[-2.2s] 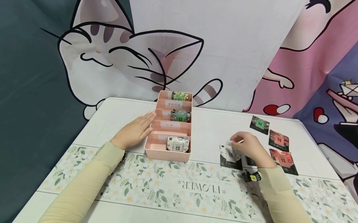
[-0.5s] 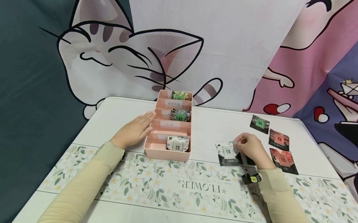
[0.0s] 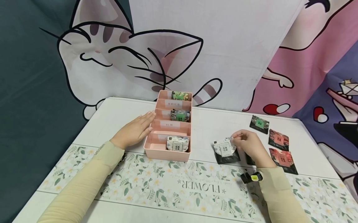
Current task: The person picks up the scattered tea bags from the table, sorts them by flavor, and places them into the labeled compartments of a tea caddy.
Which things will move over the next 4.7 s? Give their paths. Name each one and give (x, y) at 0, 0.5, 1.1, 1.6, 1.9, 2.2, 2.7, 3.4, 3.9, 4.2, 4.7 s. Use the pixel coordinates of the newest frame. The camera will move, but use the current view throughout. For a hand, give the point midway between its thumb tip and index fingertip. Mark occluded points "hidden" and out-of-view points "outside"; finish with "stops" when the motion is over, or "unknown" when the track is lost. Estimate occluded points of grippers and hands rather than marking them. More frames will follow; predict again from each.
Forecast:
white and black tea bag: (225, 151) (220, 142) (215, 134) (209, 129) (204, 126) (196, 128) (181, 133) (178, 138) (177, 145) stops
right hand: (232, 139) (229, 133) (225, 125) (221, 121) (217, 119) (209, 119) (193, 125) (188, 129) (191, 134) (193, 135) (207, 133)

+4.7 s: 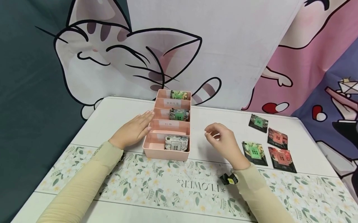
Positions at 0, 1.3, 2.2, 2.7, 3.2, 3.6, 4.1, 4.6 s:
light green and yellow tea bag: (255, 153) (255, 153) (254, 153) (254, 153) (252, 152) (251, 151) (244, 145) (235, 141)
right hand: (206, 133) (251, 138) (259, 146) (259, 148) (259, 145) (257, 143) (251, 135) (243, 132)

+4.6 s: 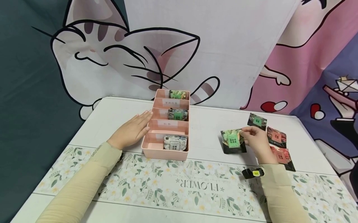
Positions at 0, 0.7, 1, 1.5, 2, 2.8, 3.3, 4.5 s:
light green and yellow tea bag: (233, 141) (217, 133) (212, 128) (208, 117) (205, 109) (196, 92) (187, 87) (179, 95)
right hand: (242, 131) (227, 126) (222, 121) (219, 111) (217, 103) (207, 88) (197, 83) (196, 96)

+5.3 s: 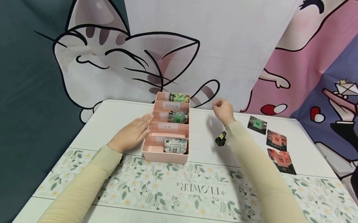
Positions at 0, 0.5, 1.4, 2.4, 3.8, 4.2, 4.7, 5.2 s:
dark green tea bag: (257, 125) (257, 125) (257, 125) (253, 123) (246, 128) (245, 128) (241, 128) (235, 129)
right hand: (214, 106) (232, 111) (258, 120) (257, 126) (251, 125) (252, 127) (247, 123) (242, 122)

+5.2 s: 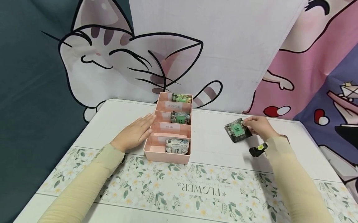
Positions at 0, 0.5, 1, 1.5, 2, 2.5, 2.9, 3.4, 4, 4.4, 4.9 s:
dark green tea bag: (238, 130) (231, 126) (226, 120) (217, 115) (206, 109) (196, 104) (187, 107) (182, 110) (180, 118) stops
right hand: (244, 123) (242, 121) (238, 118) (229, 114) (219, 108) (207, 104) (197, 102) (191, 107) (192, 113) (196, 113) (211, 115)

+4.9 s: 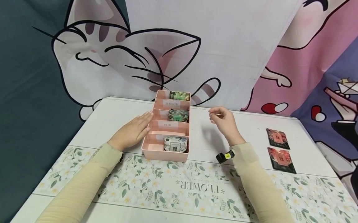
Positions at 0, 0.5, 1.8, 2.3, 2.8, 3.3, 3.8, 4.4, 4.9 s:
red and black tea bag: (277, 138) (277, 138) (275, 138) (276, 139) (275, 138) (276, 137) (275, 135) (266, 131) (257, 127)
right hand: (210, 113) (233, 116) (279, 133) (283, 138) (284, 137) (286, 138) (286, 133) (277, 128) (267, 125)

